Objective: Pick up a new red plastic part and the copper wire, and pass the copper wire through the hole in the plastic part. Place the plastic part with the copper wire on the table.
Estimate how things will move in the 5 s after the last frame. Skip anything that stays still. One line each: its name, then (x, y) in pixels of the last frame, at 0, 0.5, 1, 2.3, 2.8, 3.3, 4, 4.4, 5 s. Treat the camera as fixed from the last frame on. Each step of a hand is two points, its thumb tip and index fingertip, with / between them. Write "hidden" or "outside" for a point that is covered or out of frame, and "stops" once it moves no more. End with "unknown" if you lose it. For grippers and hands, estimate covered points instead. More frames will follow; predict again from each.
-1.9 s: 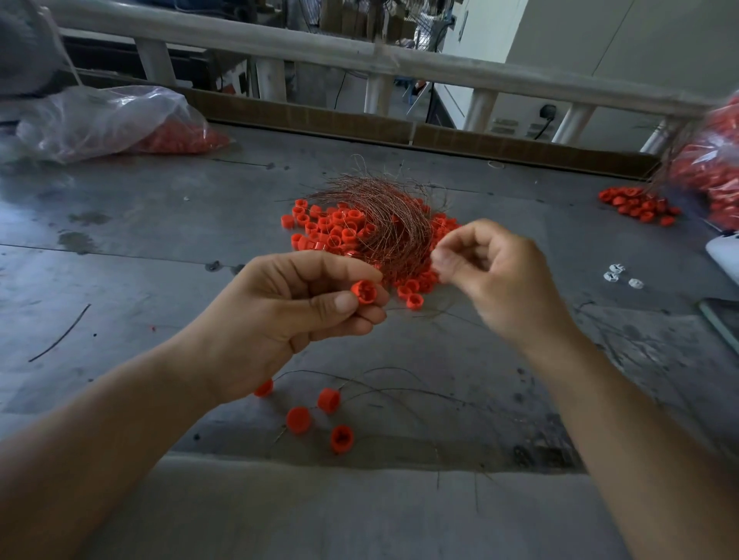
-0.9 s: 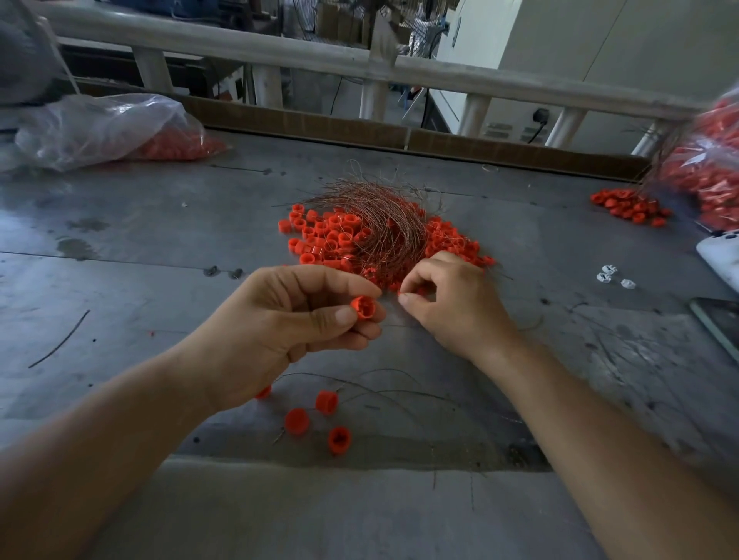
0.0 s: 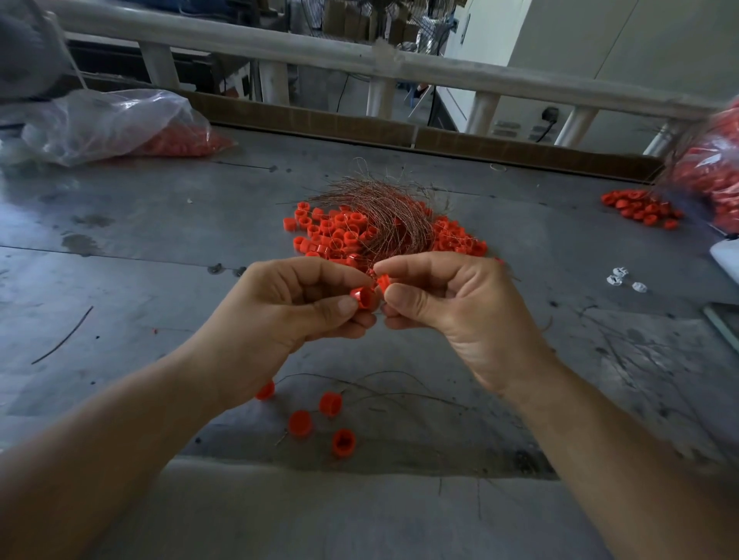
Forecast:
red plastic cap: (364, 298) (359, 295) (356, 299) (358, 318) (370, 341) (369, 338) hidden hidden (313, 389)
small red plastic insert: (385, 283) (378, 286) (366, 296) (364, 319) hidden hidden hidden hidden hidden
thin copper wire: hidden hidden hidden hidden hidden hidden (369, 303) (362, 373) (421, 396)
left hand: (354, 314)/(384, 293) (354, 312)/(381, 289) (351, 315)/(372, 287) (351, 337)/(382, 316) (378, 348)/(391, 292) (390, 375)/(392, 253) (347, 318)/(362, 271) (334, 367)/(354, 354) (289, 267)/(292, 231)
right hand: (385, 298)/(373, 270) (370, 304)/(365, 271) (354, 310)/(352, 277) (354, 330)/(359, 306) (347, 353)/(343, 334) (358, 344)/(350, 334) (380, 304)/(371, 303) (375, 359)/(371, 359) (386, 331)/(394, 334)

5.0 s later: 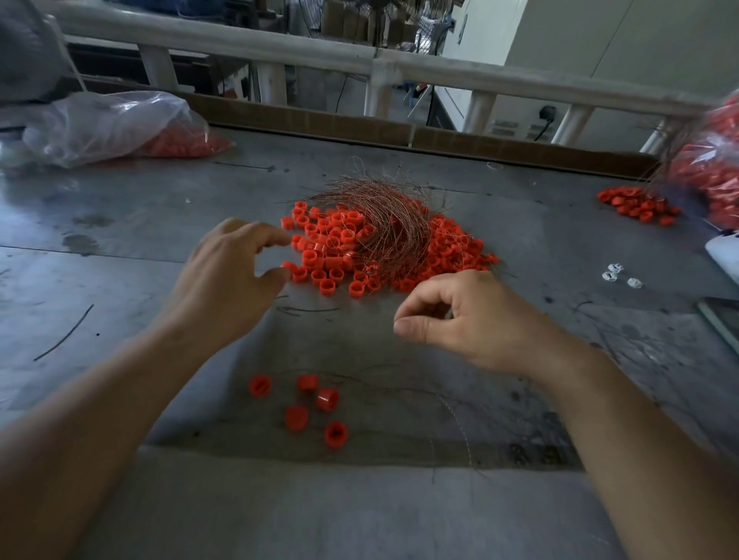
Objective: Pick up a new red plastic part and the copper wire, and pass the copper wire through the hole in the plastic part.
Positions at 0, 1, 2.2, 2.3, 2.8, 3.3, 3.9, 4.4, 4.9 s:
red plastic cap: (289, 269) hidden (361, 280) (370, 289) (339, 265) (356, 271) (363, 281) stops
thin copper wire: hidden hidden hidden hidden (409, 260) (395, 260) (380, 283) stops
left hand: (286, 264)/(289, 229) (352, 290)/(360, 268) (365, 298)/(378, 266) (374, 308)/(387, 276) (342, 283)/(357, 264) (352, 292)/(374, 258) (352, 314)/(382, 264) (348, 304)/(387, 264) (354, 301)/(381, 264)
right hand: (382, 326)/(389, 329) (394, 294)/(395, 290) (374, 292)/(376, 241) (378, 279)/(376, 245) (477, 203)/(482, 200) (400, 258)/(406, 248) (382, 282)/(381, 286) (383, 287)/(381, 290) (390, 284)/(376, 278)

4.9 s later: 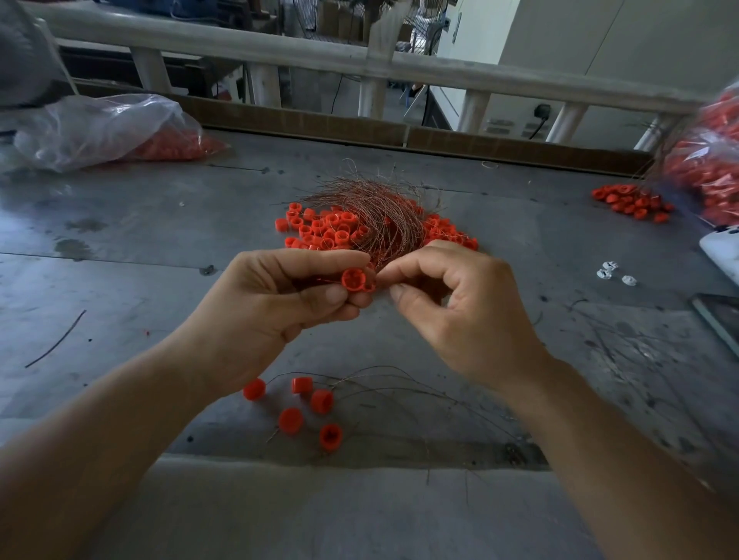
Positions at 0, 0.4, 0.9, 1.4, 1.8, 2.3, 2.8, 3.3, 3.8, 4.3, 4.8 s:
red plastic cap: (354, 279) (354, 281) (359, 305) (364, 309) (360, 307) (356, 302) (350, 292) (351, 295) (353, 303) (356, 321) (364, 322)
small red plastic insert: hidden hidden hidden hidden (436, 245) (406, 269) (362, 288) (358, 294) (357, 303) (359, 320) hidden
thin copper wire: (376, 285) (377, 293) (434, 333) (417, 336) (442, 333) (432, 330) hidden hidden hidden hidden hidden
left hand: (345, 303)/(372, 265) (339, 305)/(371, 275) (354, 328)/(377, 292) (360, 332)/(383, 300) (347, 321)/(381, 295) (354, 319)/(371, 302) (341, 309)/(368, 283) (347, 313)/(372, 279) (347, 321)/(367, 296) (362, 340)/(381, 303) (379, 358)/(389, 254)
right hand: (383, 285)/(368, 280) (355, 310)/(382, 295) (425, 264)/(431, 277) (398, 280)/(396, 279) (433, 241)/(429, 231) (408, 268)/(395, 258) (353, 303)/(354, 278) (349, 304)/(346, 276) (352, 312)/(352, 287) (345, 333)/(338, 284) (353, 327)/(345, 313)

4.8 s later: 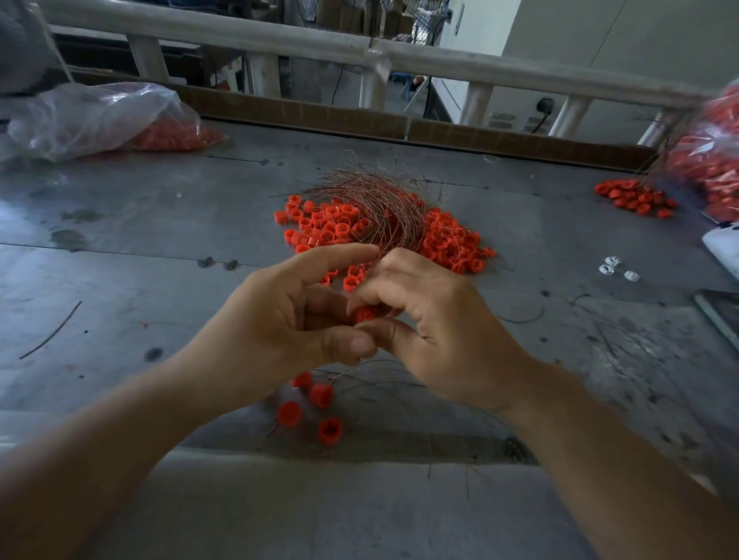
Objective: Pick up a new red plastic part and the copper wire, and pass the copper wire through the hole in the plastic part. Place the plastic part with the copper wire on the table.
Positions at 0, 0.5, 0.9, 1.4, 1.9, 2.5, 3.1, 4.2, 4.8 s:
red plastic cap: (365, 315) (366, 319) (350, 294) (326, 330) (306, 358) stops
red plastic cap: hidden hidden hidden hidden (297, 271) (298, 272) (317, 268) (354, 300) (352, 286)
thin copper wire: hidden hidden hidden (364, 299) (365, 365) (412, 373) stops
left hand: (381, 352)/(391, 246) (388, 353)/(387, 236) (356, 294)/(373, 228) (328, 313)/(336, 294) (344, 326)/(332, 335) (298, 275)/(303, 257) (334, 273)/(343, 261) (358, 307)/(372, 291) (380, 294)/(396, 279)
right hand: (353, 321)/(346, 306) (352, 322)/(347, 315) (344, 325)/(342, 287) (389, 303)/(385, 301) (377, 360)/(379, 354) (399, 288)/(402, 293) (390, 293)/(392, 289) (374, 275)/(363, 249) (380, 263)/(368, 250)

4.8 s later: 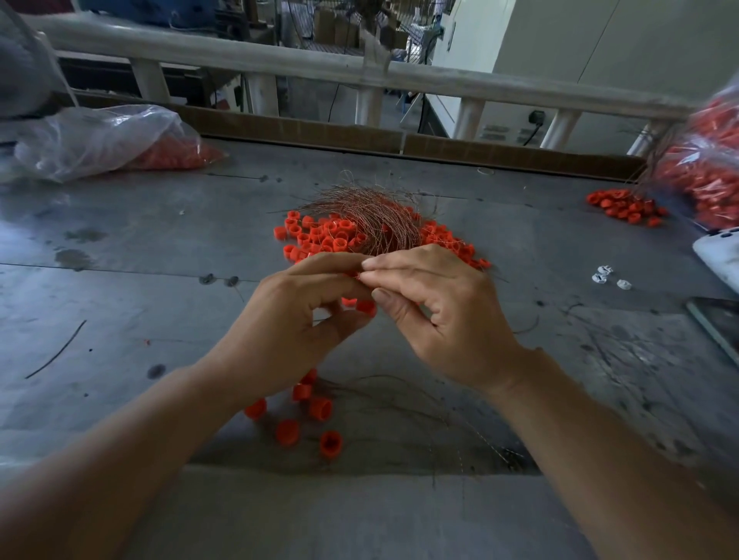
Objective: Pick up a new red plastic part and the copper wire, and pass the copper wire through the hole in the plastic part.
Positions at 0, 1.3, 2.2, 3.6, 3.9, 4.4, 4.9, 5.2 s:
red plastic cap: (350, 301) (363, 284) (352, 290) (360, 284) (363, 286) (358, 290) (356, 304) (355, 325)
thin copper wire: hidden (378, 275) (379, 282) (384, 286) (388, 288) (382, 290) (375, 305) (420, 322)
left hand: (377, 309)/(392, 294) (362, 295)/(379, 262) (359, 318)/(362, 279) (341, 299)/(375, 261) (339, 299)/(377, 261) (340, 308)/(369, 280) (347, 314)/(373, 292) (347, 338)/(369, 316)
right hand: (376, 278)/(365, 265) (381, 273)/(376, 264) (382, 275)/(385, 274) (387, 286)/(388, 302) (395, 283)/(390, 298) (385, 287)/(387, 301) (362, 308)/(372, 322) (432, 260)/(439, 277)

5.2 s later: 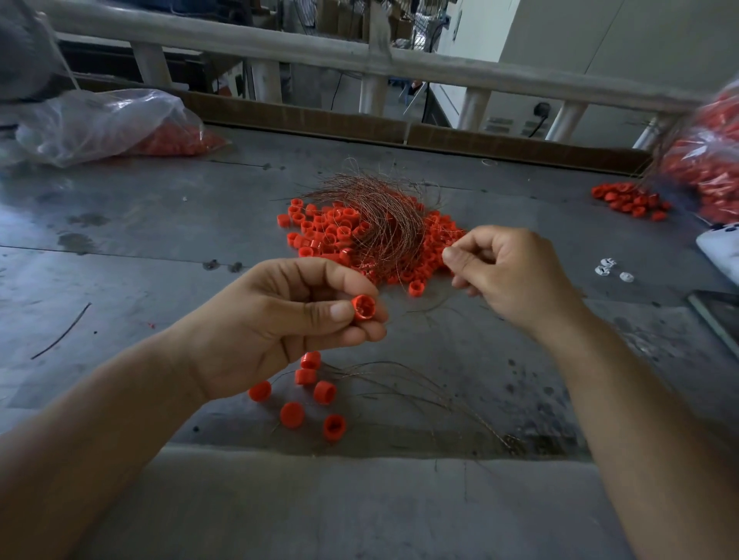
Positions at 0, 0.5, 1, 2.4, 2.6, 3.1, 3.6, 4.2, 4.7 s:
red plastic cap: (363, 307) (362, 305) (361, 303) (355, 286) (351, 287) (357, 292) (358, 303) (363, 306) (363, 322)
small red plastic insert: hidden hidden hidden (370, 279) (361, 285) (363, 292) (365, 297) (367, 305) hidden
left hand: (353, 320)/(375, 299) (349, 321)/(371, 300) (351, 316)/(369, 293) (347, 301)/(372, 279) (348, 302)/(371, 280) (350, 304)/(373, 284) (353, 314)/(376, 300) (364, 320)/(381, 302) (391, 371)/(395, 254)
right hand: (437, 248)/(444, 265) (425, 273)/(416, 257) (433, 265)/(434, 267) (362, 291)/(359, 259) (356, 295)/(350, 260) (360, 302)/(356, 272) (354, 311)/(356, 291) (347, 316)/(348, 280) (345, 320)/(350, 318)

